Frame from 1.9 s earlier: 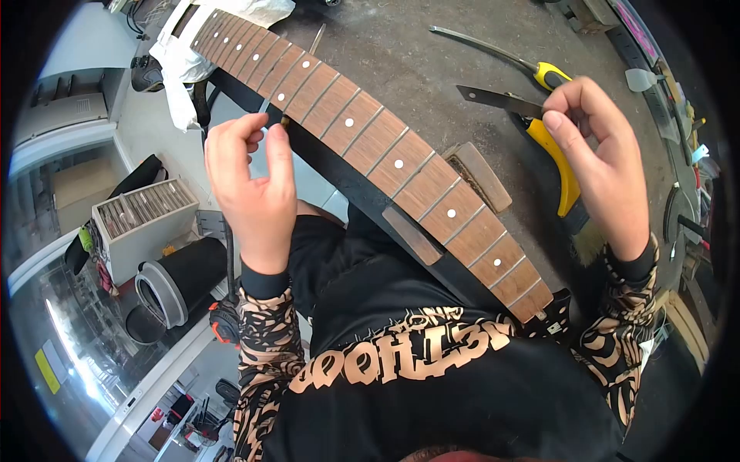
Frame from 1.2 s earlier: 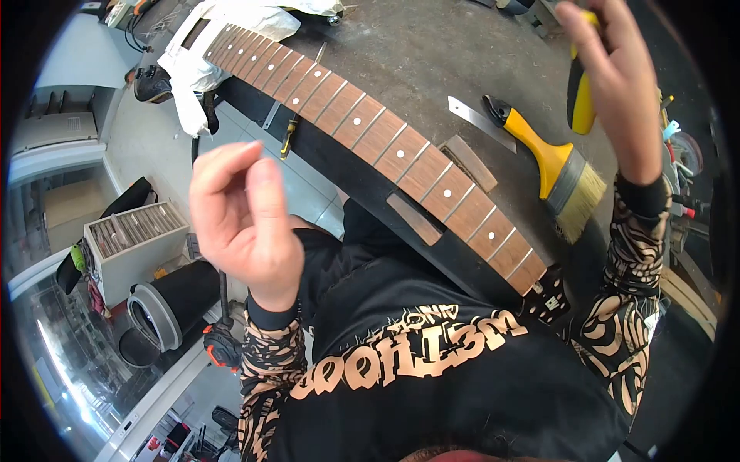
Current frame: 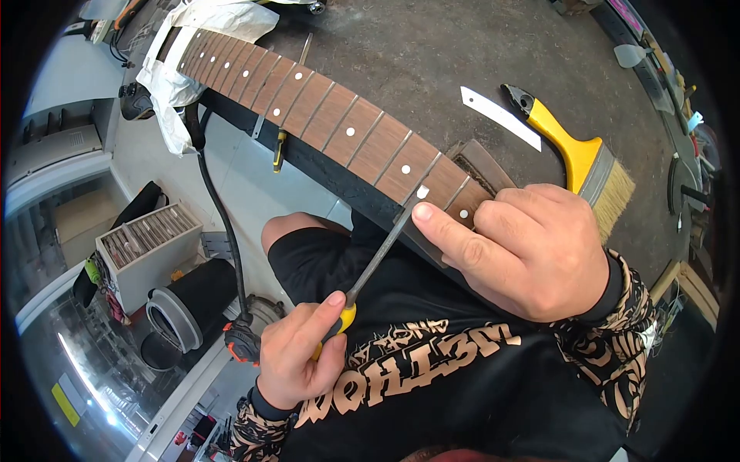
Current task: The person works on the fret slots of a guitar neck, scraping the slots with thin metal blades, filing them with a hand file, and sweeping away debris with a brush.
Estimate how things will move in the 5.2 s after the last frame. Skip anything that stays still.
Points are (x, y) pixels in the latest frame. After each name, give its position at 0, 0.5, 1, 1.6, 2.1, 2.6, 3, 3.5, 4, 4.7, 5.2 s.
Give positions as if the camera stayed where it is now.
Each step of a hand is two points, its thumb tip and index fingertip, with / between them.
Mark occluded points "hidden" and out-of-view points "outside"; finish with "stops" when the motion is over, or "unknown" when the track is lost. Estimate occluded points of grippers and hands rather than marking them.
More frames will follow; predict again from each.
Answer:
hand file with yellow and black handle: (371, 268) (373, 268) (376, 266) (377, 265) (380, 261) (375, 267) (375, 267) (378, 265) (377, 265) (383, 256) (360, 257)
right hand: (465, 251)/(424, 210) (469, 250)/(424, 208) (479, 236)/(425, 204) (482, 240)/(425, 201) (483, 243)/(428, 199) (482, 243)/(424, 205) (483, 244)/(427, 204) (483, 246)/(425, 201) (481, 245)/(425, 201) (482, 250)/(425, 199) (486, 207)/(440, 154)

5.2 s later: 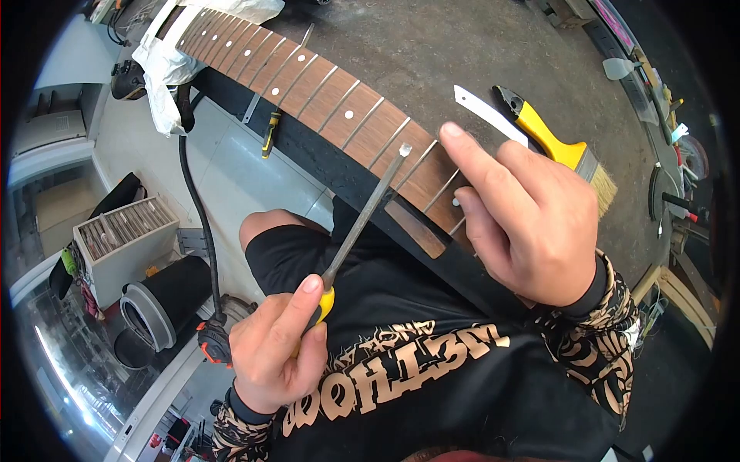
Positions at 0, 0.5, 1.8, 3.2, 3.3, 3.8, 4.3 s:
hand file with yellow and black handle: (347, 246) (364, 257) (360, 259) (369, 246) (370, 246) (370, 245) (361, 257)
left hand: (311, 325)/(314, 275) (320, 332)/(329, 283) (317, 335)/(330, 282) (323, 329)/(336, 272) (324, 328)/(337, 271) (324, 325)/(338, 266) (315, 334)/(329, 280)
right hand: (476, 198)/(438, 140) (478, 221)/(433, 175) (469, 230)/(424, 182) (475, 221)/(431, 172) (476, 220)/(432, 171) (479, 217)/(435, 167) (471, 229)/(423, 184)

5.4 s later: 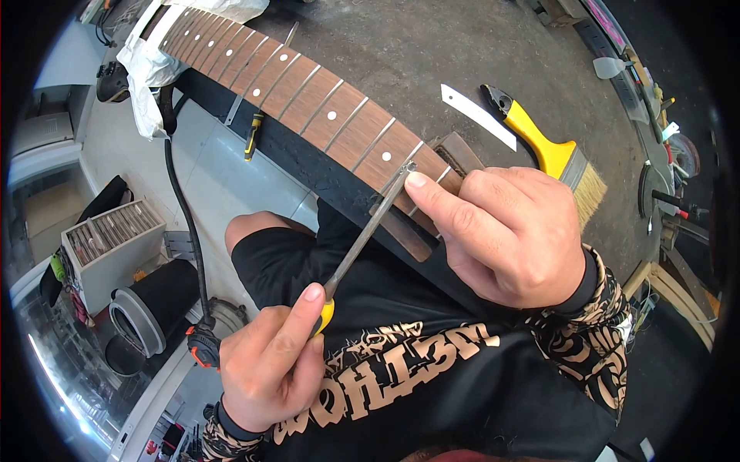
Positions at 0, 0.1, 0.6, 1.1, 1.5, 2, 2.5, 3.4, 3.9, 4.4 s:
thin metal utility blade: (480, 115) (480, 115) (480, 115) (480, 115) (480, 115) (487, 109) (485, 112) (490, 102) (452, 206) (409, 170)
hand file with yellow and black handle: (350, 258) (351, 257) (354, 251) (358, 245) (348, 219) outside outside (520, 3) stops
left hand: (306, 339)/(318, 285) (307, 339)/(318, 284) (309, 337)/(321, 277) (313, 332)/(327, 272) (305, 304)/(302, 229) outside outside (303, 171)/(298, 117) (411, 231)/(426, 213) (382, 186)/(388, 182)
right hand: (463, 227)/(412, 179) (463, 225)/(414, 177) (467, 223)/(421, 169) (469, 219)/(426, 161) (498, 167)/(482, 139) (519, 139)/(517, 117) (517, 135)/(522, 116) (527, 127)/(527, 112) (477, 201)/(483, 194) (442, 158)/(435, 135)

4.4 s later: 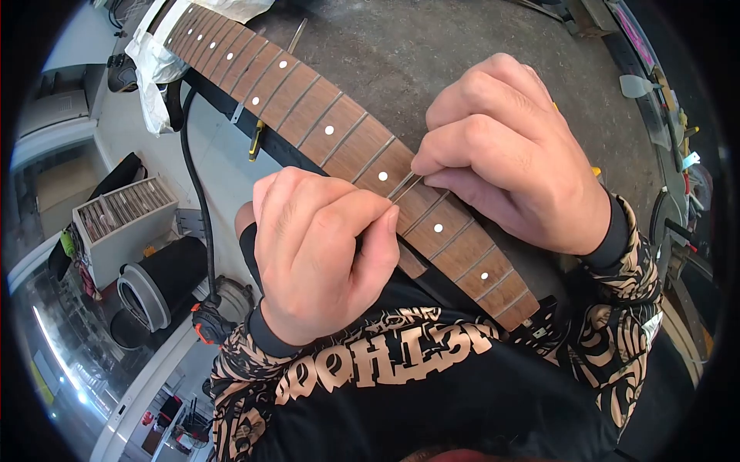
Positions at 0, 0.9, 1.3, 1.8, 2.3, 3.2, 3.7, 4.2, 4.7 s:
thin metal utility blade: (406, 188) (402, 187) (417, 208) (416, 205) (416, 206) (412, 178) (421, 191) (408, 176) (415, 182)
left hand: (375, 204)/(378, 206) (375, 213)/(378, 204) (378, 220)/(388, 216) (379, 218)/(388, 214) (374, 218)/(386, 216) (385, 204)/(390, 198) (381, 204)/(396, 206) (382, 204)/(387, 196) (380, 200)/(397, 202)
right hand: (440, 180)/(431, 161) (432, 177)/(434, 165) (444, 190)/(447, 179) (443, 186)/(448, 177) (444, 186)/(448, 178) (442, 164)/(450, 149) (452, 169)/(460, 159) (442, 161)/(452, 147) (445, 168)/(457, 161)

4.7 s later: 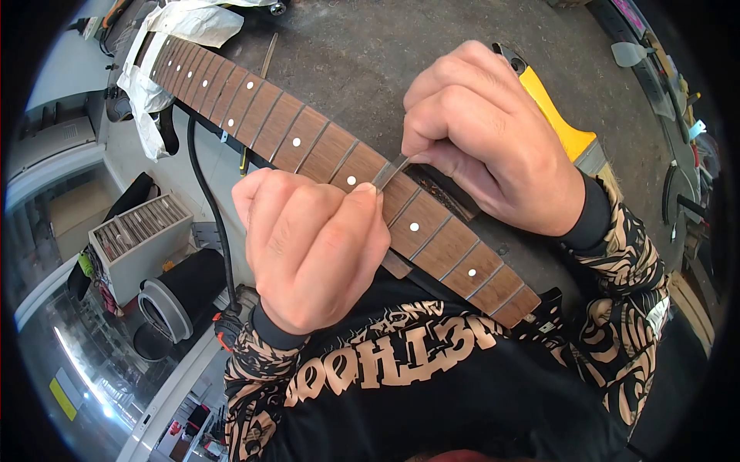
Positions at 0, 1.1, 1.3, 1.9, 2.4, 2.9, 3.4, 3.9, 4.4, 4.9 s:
thin metal utility blade: (391, 173) (388, 173) (393, 179) (255, 140) (408, 181) (400, 185) stops
left hand: (358, 194)/(366, 194) (364, 198)/(366, 196) (362, 201)/(372, 204) (236, 187)/(223, 190) (362, 214)/(359, 210) (369, 206)/(372, 207) (376, 211)/(377, 207) (372, 201)/(376, 205) (374, 204)/(378, 205) (368, 203)/(385, 203)
right hand: (419, 155)/(423, 147) (413, 159)/(416, 140) (421, 169)/(424, 154) (454, 98)/(451, 48) (436, 170)/(430, 112) (421, 173)/(413, 148) (427, 165)/(420, 153) (425, 161)/(423, 152) (423, 160)/(423, 153) (426, 177)/(432, 164)

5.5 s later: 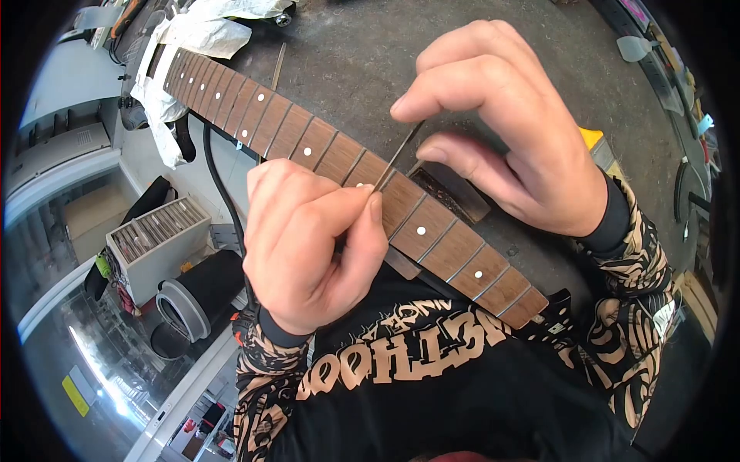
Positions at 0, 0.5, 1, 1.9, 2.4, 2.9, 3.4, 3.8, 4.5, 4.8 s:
thin metal utility blade: (398, 155) (394, 174) (401, 194) (427, 75) (424, 68) stops
hand file with yellow and black handle: hidden hidden hidden outside (284, 177) (342, 272) (341, 269) (345, 269) (345, 263) (347, 260)
left hand: (368, 197)/(366, 197) (372, 195)/(374, 198) (381, 210)/(382, 207) outside (251, 284)/(226, 192) (317, 327)/(300, 289) (315, 330)/(305, 293) (317, 330)/(309, 296) (316, 327)/(310, 291) (318, 325)/(313, 287)
right hand: (423, 152)/(413, 117) (420, 160)/(417, 142) (433, 164)/(443, 155) (474, 63)/(471, 54) (455, 144)/(423, 103) (460, 229)/(404, 193) (445, 235)/(377, 199) (449, 234)/(375, 199) (449, 234)/(372, 194) (451, 236)/(375, 191)

